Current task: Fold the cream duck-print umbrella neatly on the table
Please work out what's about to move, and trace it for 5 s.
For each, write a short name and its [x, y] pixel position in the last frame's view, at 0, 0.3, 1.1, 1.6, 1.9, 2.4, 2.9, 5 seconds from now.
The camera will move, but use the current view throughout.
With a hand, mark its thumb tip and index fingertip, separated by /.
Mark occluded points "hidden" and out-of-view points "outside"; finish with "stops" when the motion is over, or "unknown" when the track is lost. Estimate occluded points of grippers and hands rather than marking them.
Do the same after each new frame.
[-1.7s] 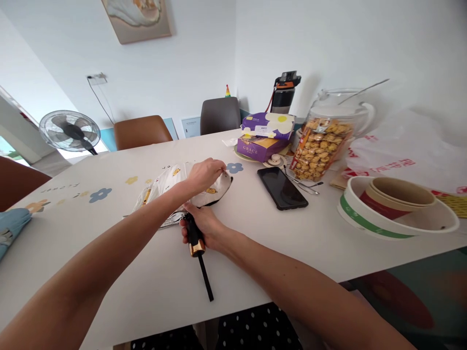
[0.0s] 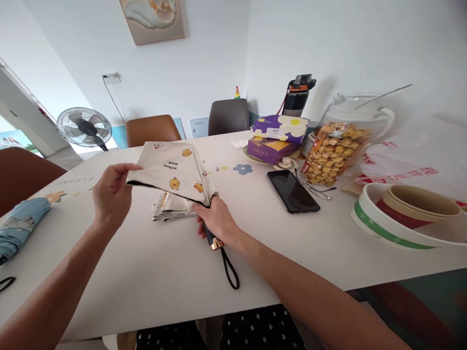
cream duck-print umbrella: [188, 185] [189, 195] [190, 189] [189, 171] [185, 178] [181, 177] [189, 198] [181, 205]
right hand: [193, 206]/[202, 207] [195, 211]/[202, 210] [197, 195]/[198, 206] [196, 196]/[204, 205] [200, 191]/[211, 206] [198, 196]/[207, 210] [189, 215]/[194, 226] [183, 218]/[189, 227]

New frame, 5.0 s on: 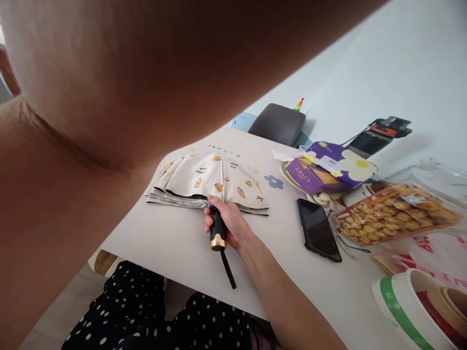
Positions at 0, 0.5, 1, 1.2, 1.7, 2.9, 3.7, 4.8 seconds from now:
cream duck-print umbrella: [213, 184] [212, 185] [218, 188] [220, 187] [222, 187] [218, 182] stops
right hand: [209, 196]/[210, 206] [208, 196]/[209, 207] [210, 196]/[210, 207] [209, 197]/[211, 205] [210, 196]/[212, 205] [214, 197]/[218, 201] stops

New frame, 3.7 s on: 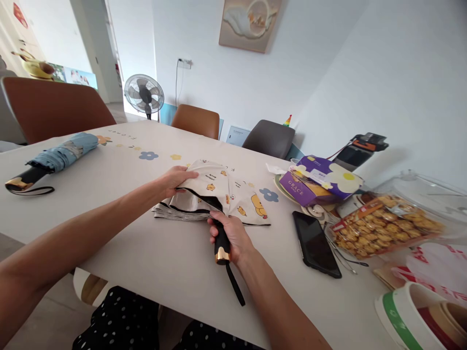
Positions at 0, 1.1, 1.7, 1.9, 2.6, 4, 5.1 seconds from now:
cream duck-print umbrella: [216, 196] [214, 197] [218, 196] [218, 196] [228, 193] [221, 194] [223, 196]
left hand: [202, 176]/[197, 178] [184, 183]/[184, 174] [208, 209]/[219, 191] [205, 197]/[210, 180] [205, 158]/[202, 162] [193, 170]/[189, 173] [260, 196]/[258, 201]
right hand: [211, 212]/[213, 216] [211, 210]/[216, 216] [218, 203]/[215, 209] [217, 202]/[215, 209] [214, 217]/[215, 219] [215, 206]/[215, 212] [213, 211]/[218, 216]

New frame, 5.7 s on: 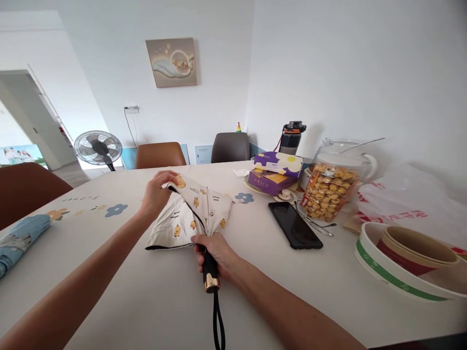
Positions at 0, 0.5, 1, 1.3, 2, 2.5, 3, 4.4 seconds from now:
cream duck-print umbrella: [196, 218] [195, 217] [195, 216] [196, 217] [202, 221] [199, 220] [211, 197] [183, 229]
left hand: [171, 189]/[178, 186] [161, 214]/[164, 207] [168, 207]/[161, 213] [170, 214]/[160, 217] [192, 211]/[190, 200] [186, 210]/[179, 200] [195, 184]/[201, 190] [147, 222]/[138, 213]
right hand: [193, 238]/[198, 244] [193, 236]/[199, 241] [201, 223]/[201, 235] [204, 220]/[204, 234] [198, 239]/[204, 242] [197, 239]/[204, 241] [215, 214]/[220, 224] [177, 250]/[179, 250]

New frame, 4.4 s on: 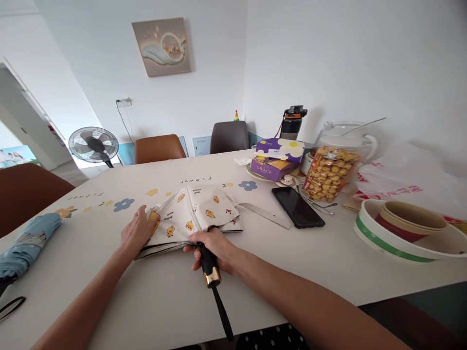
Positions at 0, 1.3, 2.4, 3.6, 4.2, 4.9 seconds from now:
left hand: [157, 213]/[147, 206] [171, 188]/[180, 183] [176, 222]/[190, 212] [154, 206]/[153, 198] [179, 213]/[173, 205] [229, 208]/[234, 209]

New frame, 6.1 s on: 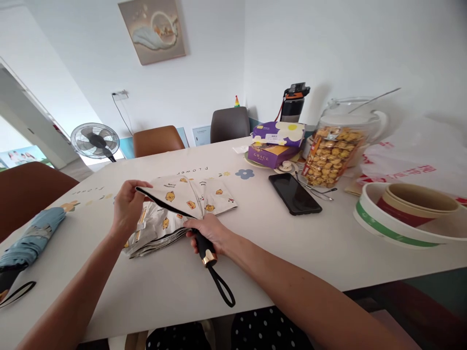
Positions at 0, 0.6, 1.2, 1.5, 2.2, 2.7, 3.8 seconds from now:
cream duck-print umbrella: [185, 211] [183, 210] [180, 214] [183, 214] [183, 212] [183, 212] [194, 202]
left hand: [145, 189]/[146, 186] [138, 211]/[137, 213] [136, 212]/[146, 210] [160, 204]/[162, 205] [184, 231]/[200, 208] [180, 226]/[193, 209] [162, 221]/[162, 206]
right hand: [184, 225]/[189, 225] [193, 204]/[193, 216] [183, 223]/[192, 226] [183, 223]/[189, 226] [191, 210]/[189, 219] [189, 206]/[185, 225] [188, 221]/[190, 224]

